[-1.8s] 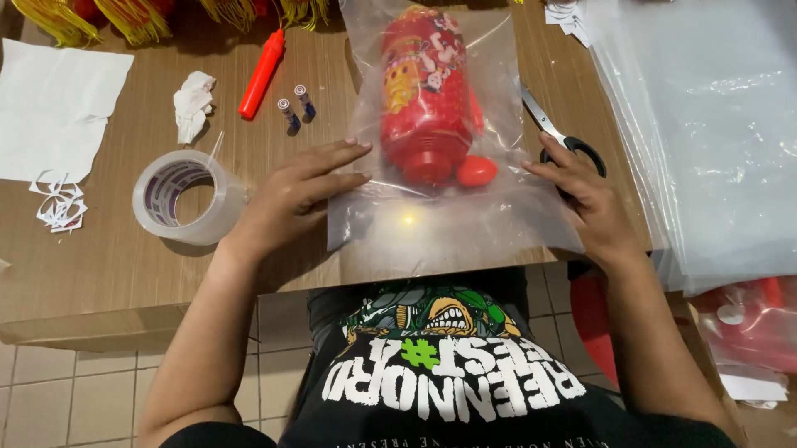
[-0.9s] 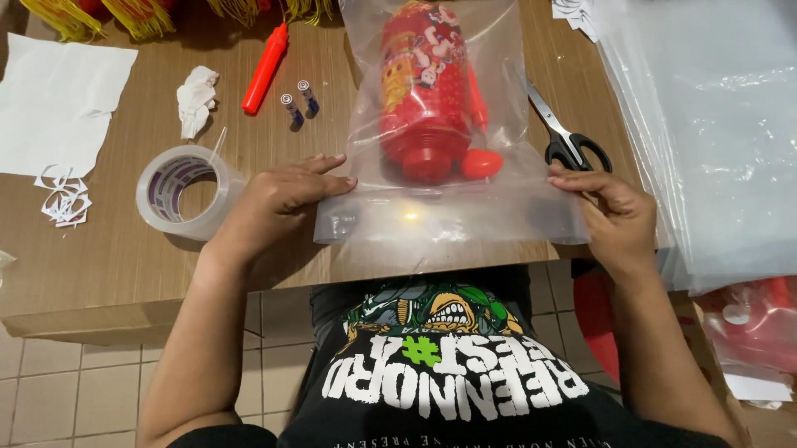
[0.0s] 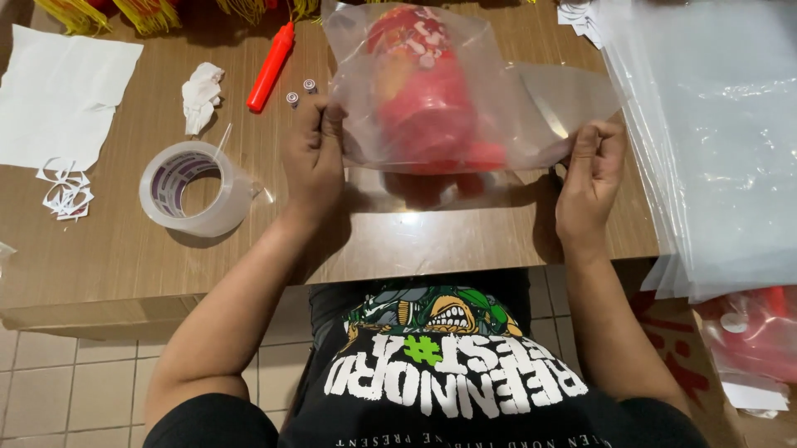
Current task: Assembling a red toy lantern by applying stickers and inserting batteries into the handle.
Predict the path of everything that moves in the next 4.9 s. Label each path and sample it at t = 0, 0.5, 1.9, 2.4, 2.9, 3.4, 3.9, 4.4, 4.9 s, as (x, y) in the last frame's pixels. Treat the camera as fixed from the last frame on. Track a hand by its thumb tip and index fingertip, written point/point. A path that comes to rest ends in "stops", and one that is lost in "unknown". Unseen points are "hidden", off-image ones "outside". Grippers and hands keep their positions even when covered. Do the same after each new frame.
roll of clear tape: (196, 189) (196, 189) (179, 191) (189, 193) stops
piece of clear tape: (224, 137) (224, 137) (224, 137) (223, 141) (215, 128) (256, 123) (438, 203) (609, 133) (552, 114)
left hand: (329, 108)/(345, 120) (333, 105)/(339, 125) (228, 221)/(207, 192) (219, 133)/(213, 136) (218, 129)/(212, 140) (273, 181)/(247, 175) (414, 278)/(413, 230) (334, 228)/(331, 119) (344, 177)/(355, 165)
right hand: (594, 132)/(581, 143) (562, 125)/(552, 143) (345, 337)/(336, 322) (309, 302)/(303, 294) (340, 297)/(327, 290) (358, 342)/(344, 331) (430, 237)/(438, 214) (639, 168)/(669, 102) (540, 201)/(571, 122)

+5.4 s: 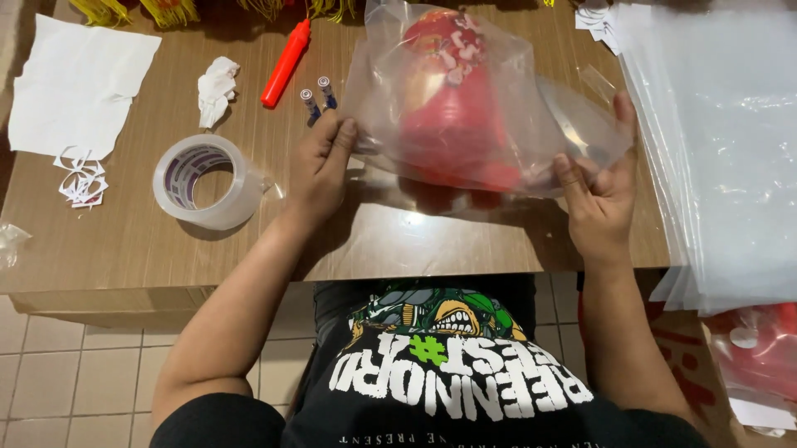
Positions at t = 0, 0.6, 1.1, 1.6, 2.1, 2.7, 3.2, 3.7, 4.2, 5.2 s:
clear plastic bag with red toy lantern: (451, 102) (460, 102) (467, 105) (461, 105) (456, 106) (454, 103) (452, 104) (447, 97) stops
piece of clear tape: (599, 85) (580, 105) (615, 102) (498, 70) (472, 74) (464, 86) (464, 79) (459, 68) (455, 63) (460, 62)
left hand: (348, 120)/(362, 142) (373, 146)/(381, 123) (475, 162)/(477, 123) (462, 157)/(468, 127) (461, 158)/(467, 128) (460, 158)/(466, 127) (459, 158)/(466, 124) (458, 157)/(465, 119) stops
right hand: (564, 154)/(613, 102) (553, 156)/(601, 110) (592, 135)/(639, 100) (497, 77)/(511, 65) (466, 85)/(479, 59) (454, 99)/(470, 64) (464, 78)/(473, 69) (461, 69)/(467, 65) (460, 65)/(466, 65) (465, 61)/(475, 24)

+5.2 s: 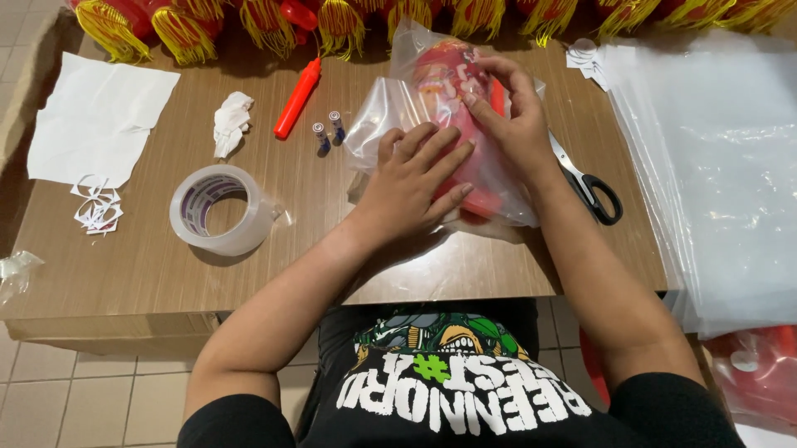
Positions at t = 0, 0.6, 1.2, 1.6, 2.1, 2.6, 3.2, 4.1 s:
left hand: (467, 189)/(470, 145) (442, 164)/(435, 120) (397, 130)/(377, 99) (380, 124)/(349, 86) (372, 119)/(349, 88) (384, 124)/(373, 100) (364, 122)/(358, 97) (371, 125)/(368, 100)
right hand: (470, 97)/(479, 64) (544, 69)/(556, 66) (542, 78)/(550, 86) (545, 83)/(557, 78) (550, 79)/(558, 74) (523, 91)/(537, 83) (533, 82)/(542, 78) (523, 86)/(533, 81)

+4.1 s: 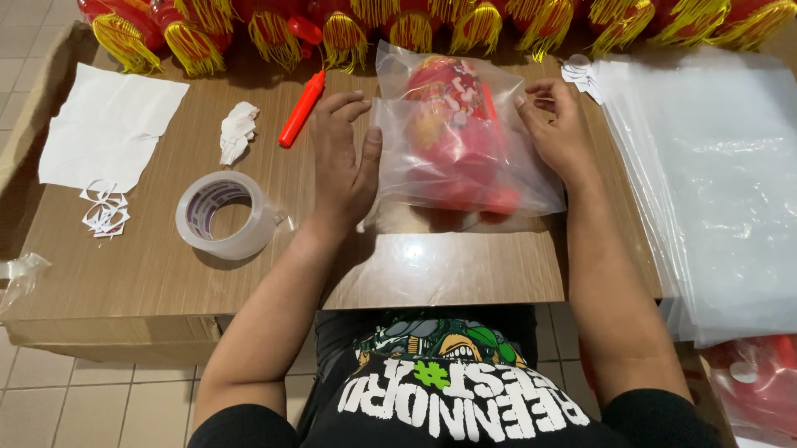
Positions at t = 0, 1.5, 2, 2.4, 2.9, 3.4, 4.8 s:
roll of clear tape: (225, 215) (225, 215) (225, 215) (225, 215) (224, 217) (190, 192) (321, 231)
left hand: (372, 131)/(369, 108) (378, 133)/(376, 109) (352, 121)/(347, 95) (247, 111)/(242, 84) (268, 233)/(248, 210) (214, 216)/(196, 213) (319, 214)/(314, 212)
right hand: (519, 98)/(528, 93) (513, 102)/(520, 99) (511, 102)/(519, 98) (509, 109)/(516, 101) (532, 102)/(539, 97) (561, 78)/(568, 74) (339, 276)/(328, 247)

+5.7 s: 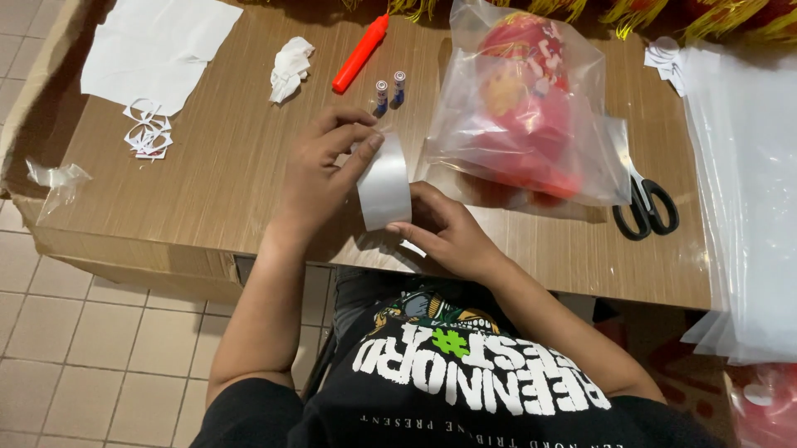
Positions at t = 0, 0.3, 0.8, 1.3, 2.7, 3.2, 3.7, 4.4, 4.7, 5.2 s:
black-handled scissors: (635, 178) (635, 178) (635, 178) (635, 178) (639, 186) (715, 148) (508, 148) (481, 131) stops
left hand: (381, 136)/(381, 142) (382, 132)/(388, 129) (390, 133)/(390, 125) (390, 133)/(392, 121) (367, 133)/(389, 118) (307, 103)/(395, 126) (303, 91)/(397, 126) (306, 85)/(398, 127) (308, 83)/(399, 121) (308, 75)/(398, 125)
right hand: (394, 227)/(385, 198) (394, 229)/(387, 200) (394, 231)/(388, 207) (392, 234)/(389, 210) (654, 210)/(666, 190) (653, 198)/(712, 134) (520, 206)/(527, 138) (514, 168)/(491, 115) (529, 153)/(491, 110) (528, 148)/(492, 112)

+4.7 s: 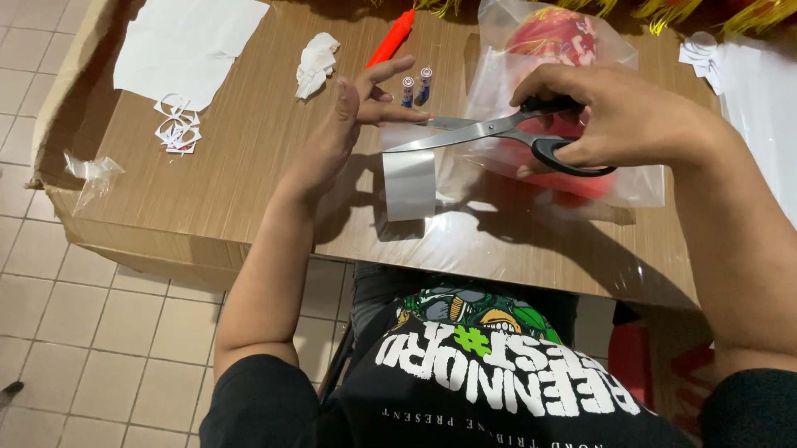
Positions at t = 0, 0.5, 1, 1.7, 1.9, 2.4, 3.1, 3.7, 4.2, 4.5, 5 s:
roll of clear tape: (408, 175) (410, 178) (408, 180) (407, 173) (405, 171) (320, 140) (312, 137) stops
black-handled scissors: (511, 126) (514, 125) (518, 121) (596, 80) (687, 82) (711, 170) (678, 173) stops
piece of clear tape: (406, 131) (408, 133) (405, 128) (364, 99) (358, 106) (301, 73) (548, 71) (496, 46) (479, 38) (521, 74) (558, 105)
small round white sticker: hidden hidden hidden hidden hidden hidden outside (735, 35) (728, 25) (711, 29) (650, 45)
left hand: (344, 79)/(428, 118) (344, 71)/(428, 121) (342, 73)/(426, 126) (402, 209)/(361, 80) (410, 221)/(353, 96) (349, 173)/(300, 62) (556, 177)/(572, 66) (530, 130)/(510, 40) (518, 122)/(490, 37) (532, 144)/(533, 66) (559, 171)/(584, 105)
right hand: (559, 151)/(520, 106) (559, 146)/(521, 108) (576, 130)/(533, 100) (577, 129)/(601, 53) (642, 118)/(700, 42) (699, 199)/(715, 188) (651, 204)/(663, 187) (722, 42)/(726, 39) (727, 48)/(720, 44) unknown

